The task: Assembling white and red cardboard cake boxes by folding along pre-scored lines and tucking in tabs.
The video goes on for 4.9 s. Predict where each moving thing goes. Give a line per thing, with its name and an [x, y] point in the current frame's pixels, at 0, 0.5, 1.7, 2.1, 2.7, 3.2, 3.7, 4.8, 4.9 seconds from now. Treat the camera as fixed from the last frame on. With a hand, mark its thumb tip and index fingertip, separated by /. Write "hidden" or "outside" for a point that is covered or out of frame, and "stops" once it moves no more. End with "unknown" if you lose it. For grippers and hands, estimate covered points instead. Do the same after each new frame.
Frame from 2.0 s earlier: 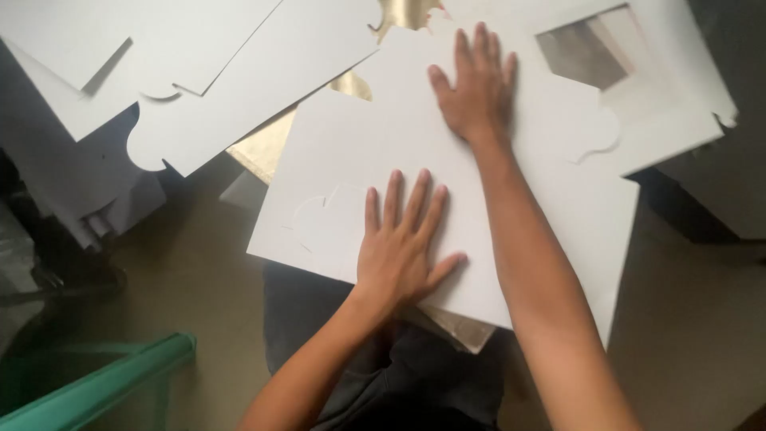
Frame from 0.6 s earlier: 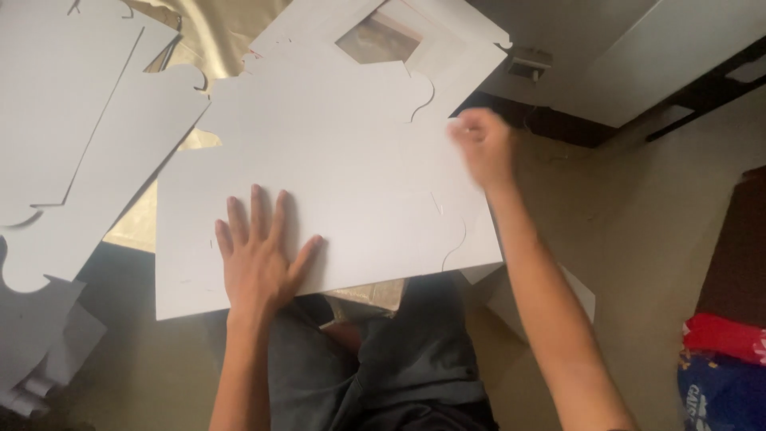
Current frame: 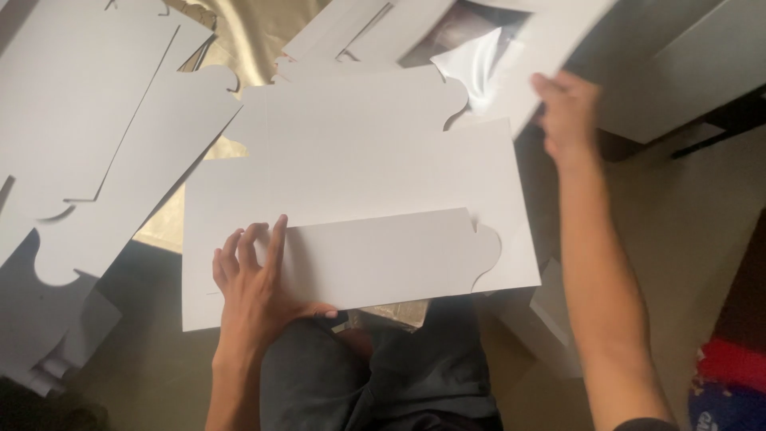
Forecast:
white cardboard box blank: [353, 192] [339, 185] [332, 167] stops
red and white box lid with window: [473, 42] [659, 148] [340, 185] [447, 218] [528, 244] [574, 258] [569, 277] [565, 258] [566, 259]
left hand: [338, 322]/[280, 218] [344, 318]/[316, 248] [312, 371]/[306, 373] [310, 364]/[306, 363] [290, 353]/[288, 354] stops
right hand: [536, 78]/[530, 78] [606, 183]/[608, 153] [376, 269]/[351, 249] unknown

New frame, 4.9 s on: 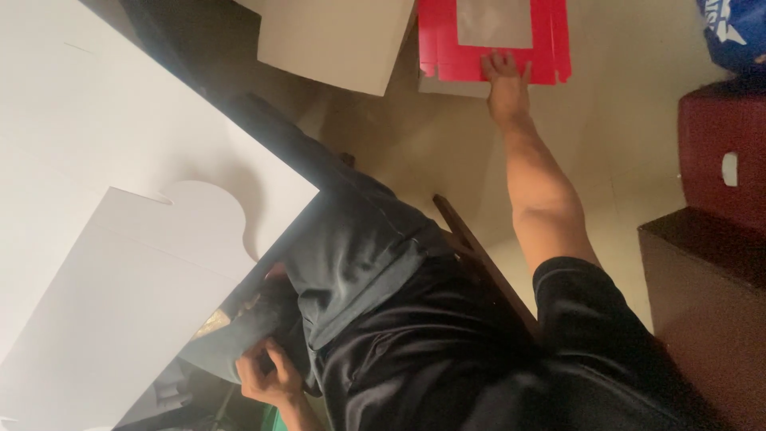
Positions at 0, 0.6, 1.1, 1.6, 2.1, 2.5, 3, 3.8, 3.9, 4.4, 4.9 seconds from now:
white cardboard box blank: [78, 215] [78, 215] [78, 215] [78, 215] [78, 215] [78, 215] [78, 215] [78, 215] [86, 243] [73, 272] [109, 248]
red and white box lid with window: [494, 17] [496, 17] [501, 12] [503, 17] outside outside outside outside stops
left hand: [269, 340]/[264, 342] [270, 338]/[268, 344] [271, 340]/[268, 344] [270, 339]/[268, 343] [264, 342]/[262, 344] [267, 347]/[264, 349] [272, 348]/[265, 351] [263, 363]/[260, 368] [266, 358]/[261, 362] [247, 364]/[238, 371] [182, 320]/[163, 304]
right hand: [500, 91]/[485, 57] [502, 91]/[487, 54] [501, 85]/[500, 49] [498, 85]/[501, 53] outside outside outside [101, 249]/outside [186, 290]/[66, 244] [181, 301]/[123, 298] [224, 296]/[159, 286]

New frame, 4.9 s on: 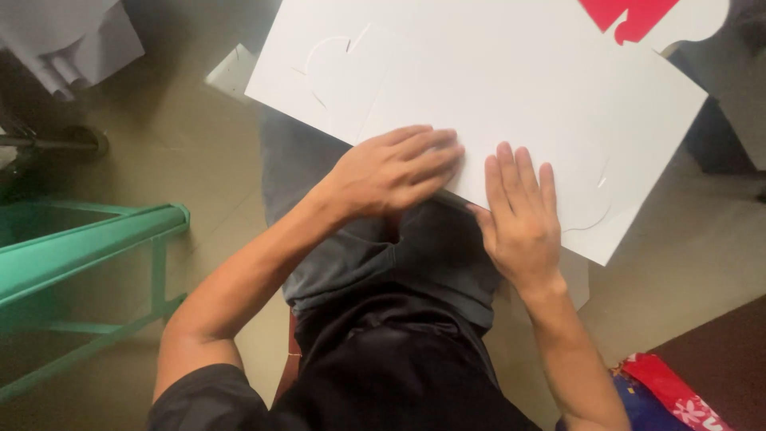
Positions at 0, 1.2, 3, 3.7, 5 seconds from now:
white cardboard box blank: [485, 90] [436, 58] [306, 92] [450, 75] [442, 52]
left hand: [430, 171]/[456, 157] [459, 220]/[539, 159] unknown
right hand: [470, 205]/[489, 157] [613, 199]/[632, 147] [556, 294]/[567, 249] [549, 210]/[516, 203] [518, 151]/[516, 150]

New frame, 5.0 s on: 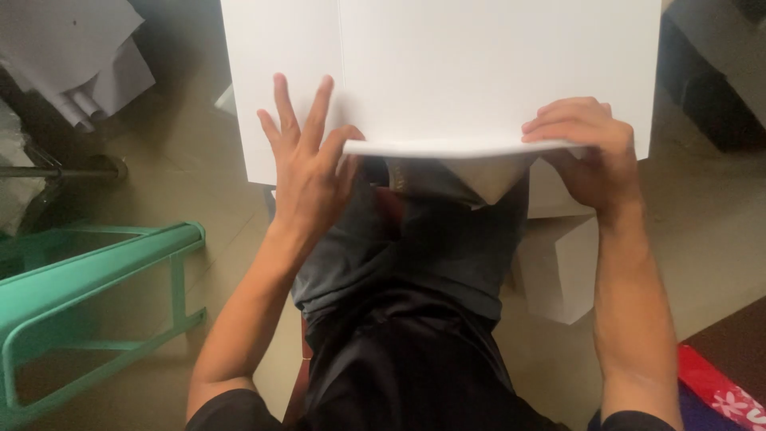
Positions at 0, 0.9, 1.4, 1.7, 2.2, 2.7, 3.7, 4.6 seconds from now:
white cardboard box blank: [449, 54] [439, 48] [433, 40] [434, 34] [427, 54] [429, 71] [432, 64] [446, 55]
left hand: [351, 145]/[353, 145] [402, 125]/[393, 73] [470, 90]/[447, 27] [468, 77]/[456, 20] [482, 126]/[478, 65] [448, 236]/[470, 174] [441, 187]/[451, 181] [425, 219]/[417, 196]
right hand: [530, 139]/[528, 138] [479, 144]/[501, 82] [438, 166]/[486, 60] [435, 136]/[484, 32] [454, 103]/[478, 15] [465, 93]/[480, 22] [428, 124]/[447, 59] [451, 238]/[492, 162]

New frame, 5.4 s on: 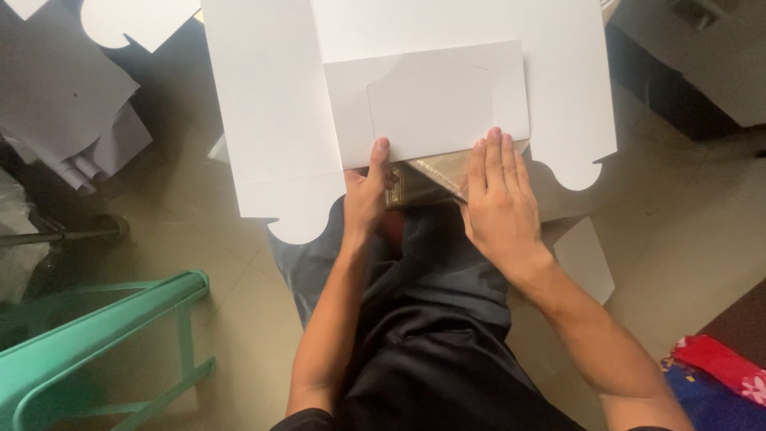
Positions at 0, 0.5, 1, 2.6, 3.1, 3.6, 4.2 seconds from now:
white cardboard box blank: [419, 54] [413, 49] [450, 58] [454, 52] [381, 41] [390, 26] [411, 25]
left hand: [385, 141]/[393, 153] [372, 147]/[380, 169] [335, 120]/[338, 135] [362, 135]/[318, 99] [354, 136]/[324, 103] stops
right hand: [468, 196]/[481, 140] [473, 213]/[502, 141] [607, 174]/[651, 139] [597, 103]/[598, 94] unknown

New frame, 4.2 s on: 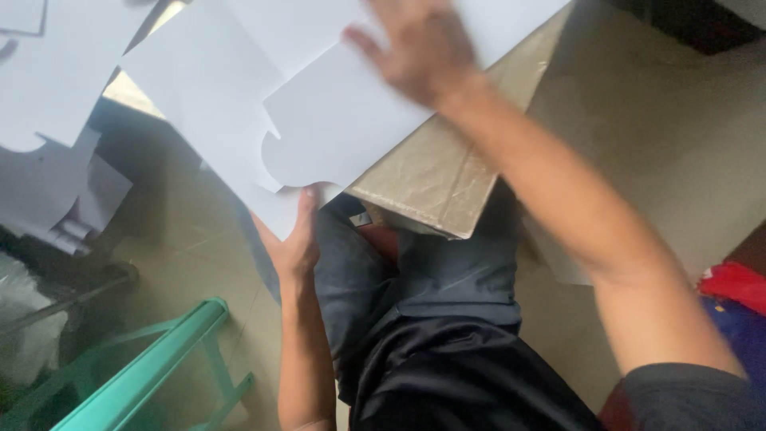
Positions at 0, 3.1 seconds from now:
white cardboard box blank: [335, 66] [316, 79]
left hand: [309, 192]/[271, 170] [343, 159]/[352, 149]

